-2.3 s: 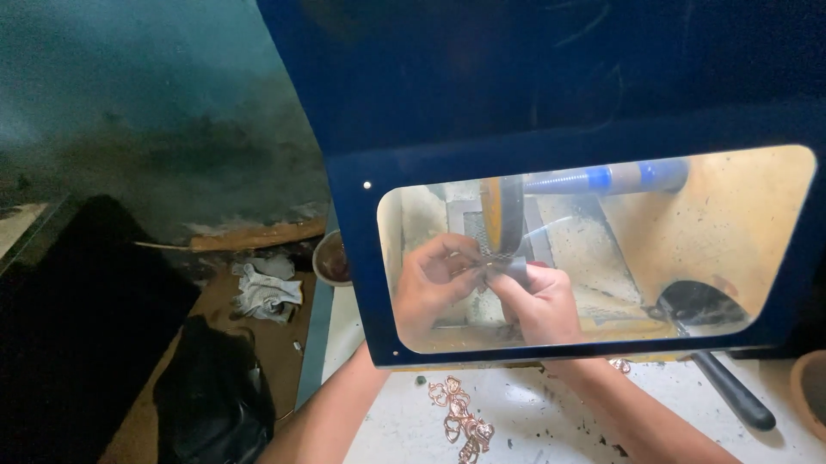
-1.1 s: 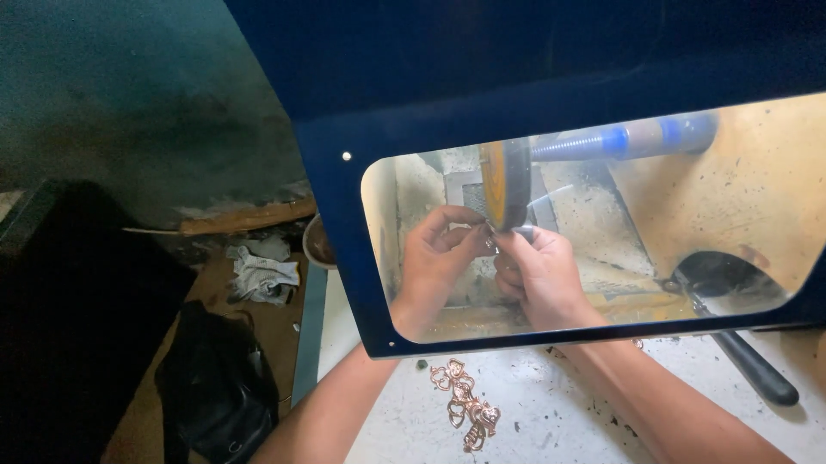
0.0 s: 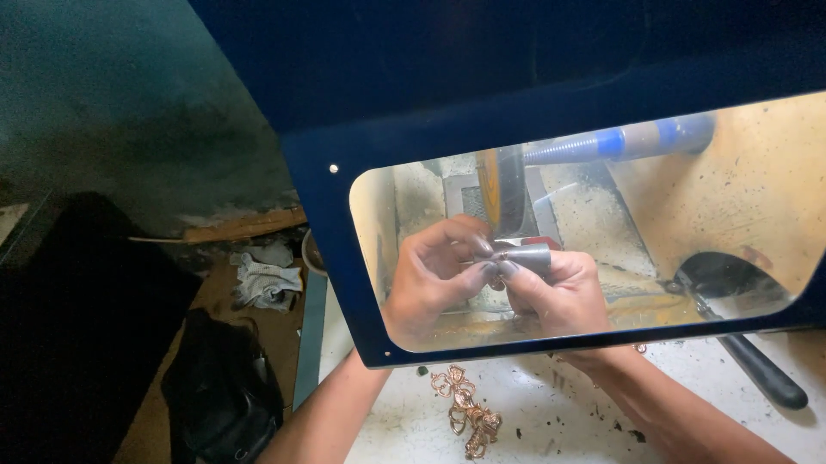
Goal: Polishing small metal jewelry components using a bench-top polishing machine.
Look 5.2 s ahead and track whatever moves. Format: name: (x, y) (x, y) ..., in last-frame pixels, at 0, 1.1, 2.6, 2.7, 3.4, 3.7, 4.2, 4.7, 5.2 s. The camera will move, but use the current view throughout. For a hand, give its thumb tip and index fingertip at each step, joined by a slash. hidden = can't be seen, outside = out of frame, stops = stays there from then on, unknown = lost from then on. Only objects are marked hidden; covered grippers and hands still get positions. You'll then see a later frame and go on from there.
rose-gold metal pendant: (497, 272) (489, 249) (494, 263) (494, 260) (496, 252) (503, 244) (504, 246) (496, 243) (493, 248)
thin metal pin: (470, 256) (463, 231) (469, 248) (471, 246) (469, 246) (477, 233) (474, 235) (472, 236) (469, 238)
left hand: (493, 267)/(488, 249) (486, 237)/(480, 225) (484, 251)/(489, 241) (485, 252)/(488, 242) (486, 249)/(490, 240) (490, 238)/(475, 233) (498, 236)/(480, 223) (488, 230)/(474, 231) (487, 246)/(480, 233)
right hand: (501, 263)/(501, 296) (483, 230)/(509, 266) (496, 261)/(490, 261) (500, 261)/(491, 260) (507, 256)/(515, 231) (508, 246)/(513, 218) (517, 244)/(530, 221) (504, 241)/(524, 219) (501, 253)/(523, 201)

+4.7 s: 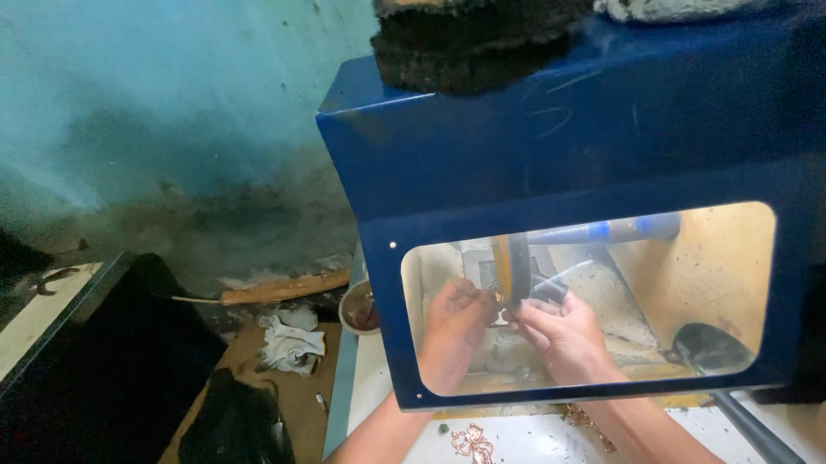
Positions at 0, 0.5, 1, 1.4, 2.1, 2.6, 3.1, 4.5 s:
left hand: (496, 294)/(484, 295) (495, 307)/(489, 296) (496, 304)/(489, 305) (498, 323)/(494, 320) (502, 310)/(482, 299) (499, 296)/(489, 286) (490, 291)/(491, 279) (490, 283)/(473, 268)
right hand: (510, 305)/(528, 287) (507, 314)/(526, 271) (516, 303)/(526, 274) (511, 309)/(523, 278) (509, 318)/(529, 264) (504, 312)/(510, 334) (510, 310)/(513, 338) (502, 295)/(511, 329)

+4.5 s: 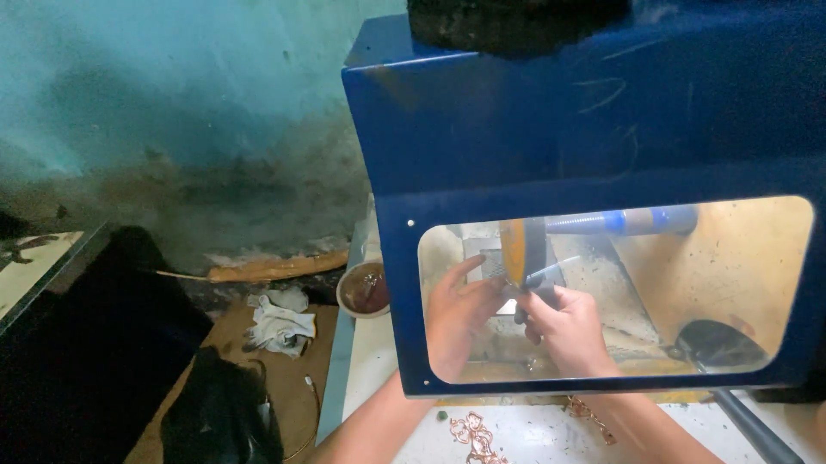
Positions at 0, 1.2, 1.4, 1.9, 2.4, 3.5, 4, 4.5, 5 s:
rose-gold metal pendant: (514, 291) (519, 297) (520, 290) (511, 291) (515, 291) (518, 335) hidden hidden hidden
left hand: (509, 272)/(487, 256) (514, 290)/(504, 252) (511, 281)/(499, 260) (501, 281)/(488, 256) (505, 281)/(490, 256) (520, 325)/(519, 291) (553, 385)/(557, 368) (560, 395)/(558, 390) (491, 289)/(490, 301)
right hand: (517, 286)/(523, 321) (519, 314)/(512, 335) (520, 304)/(528, 334) (511, 291)/(514, 304) (510, 286)/(521, 307) (528, 341)/(530, 353) (568, 382)/(566, 370) (558, 319)/(562, 319) (548, 318)/(541, 308)

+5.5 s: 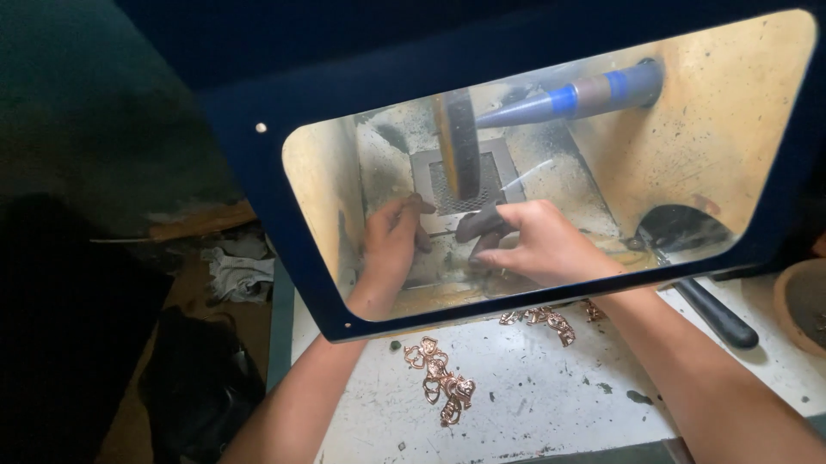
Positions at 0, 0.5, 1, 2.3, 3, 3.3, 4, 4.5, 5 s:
rose-gold metal pendant: hidden hidden (425, 278) (435, 215) (436, 207) stops
small green polishing compound lump: (395, 345) (395, 345) (395, 345) (395, 345) (397, 355) (413, 319) (461, 214) (463, 210) (467, 209)
thin metal pin: (438, 233) (426, 228) hidden (418, 213) stops
left hand: (413, 204)/(432, 208) (407, 195)/(433, 199) (408, 196)/(434, 200) (436, 213)/(434, 201) stops
right hand: (476, 264)/(464, 244) (439, 349)/(428, 331) (427, 314)/(434, 297) (446, 285)/(446, 272) (405, 345)/(409, 333) (405, 328)/(427, 325) (460, 215)/(476, 192) (460, 206)/(461, 185) (470, 207)/(479, 188)

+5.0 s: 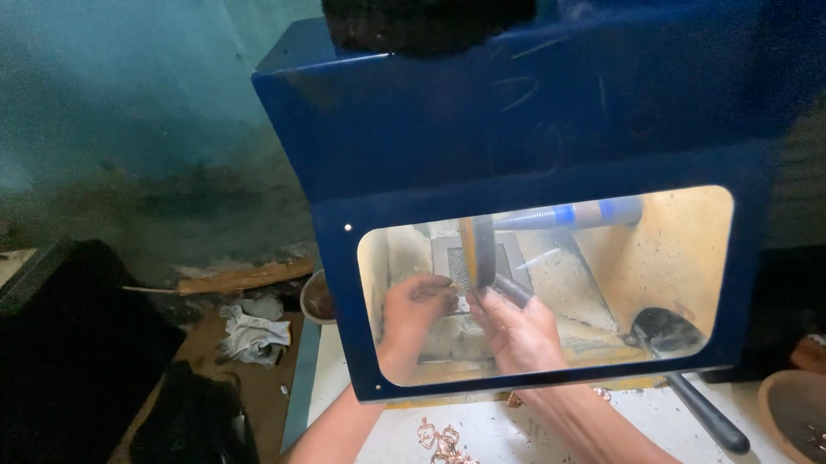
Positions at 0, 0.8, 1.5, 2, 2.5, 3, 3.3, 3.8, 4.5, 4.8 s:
rose-gold metal pendant: (456, 289) (456, 291) (466, 296) (477, 299) (471, 292) (466, 293) (463, 291) (474, 300) stops
small green polishing compound lump: (480, 293) (482, 301) hidden hidden (458, 407) stops
left hand: (453, 290)/(454, 280) (455, 286)/(456, 280) (460, 296)/(464, 288) (470, 303)/(469, 290) (467, 287)/(440, 285) (465, 289)/(440, 287) (462, 293)/(441, 290) (469, 305)/(448, 296) (471, 296)/(446, 296) (468, 296)/(442, 299)
right hand: (482, 291)/(491, 275) (483, 305)/(503, 276) (471, 318)/(486, 317) (468, 303)/(479, 318) (467, 292)/(469, 309) (460, 287)/(468, 318) (453, 292)/(463, 329) (470, 306)/(500, 275) (468, 297)/(499, 261) (462, 297)/(496, 262)

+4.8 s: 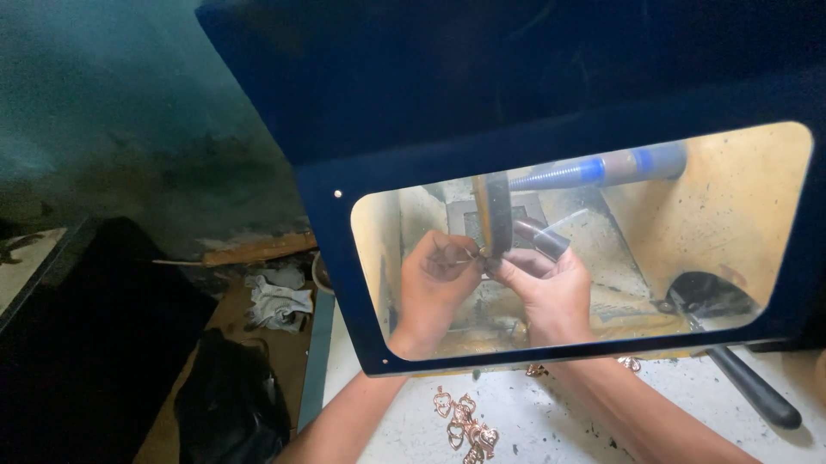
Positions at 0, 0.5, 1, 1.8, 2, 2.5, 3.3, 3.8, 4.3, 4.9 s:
left hand: (485, 260)/(457, 264) (483, 265)/(456, 269) (492, 267)/(462, 253) (490, 254)/(460, 243) (491, 256)/(463, 245) (487, 253)/(460, 242) (490, 263)/(458, 232) (484, 258)/(456, 232) (480, 255)/(450, 229) (489, 267)/(459, 229)
right hand: (479, 261)/(516, 223) (481, 264)/(515, 225) (500, 267)/(533, 217) (495, 257)/(528, 221) (497, 257)/(529, 218) (490, 257)/(526, 223) (497, 267)/(531, 217) (493, 259)/(524, 217) (486, 251)/(523, 226) (497, 269)/(531, 227)

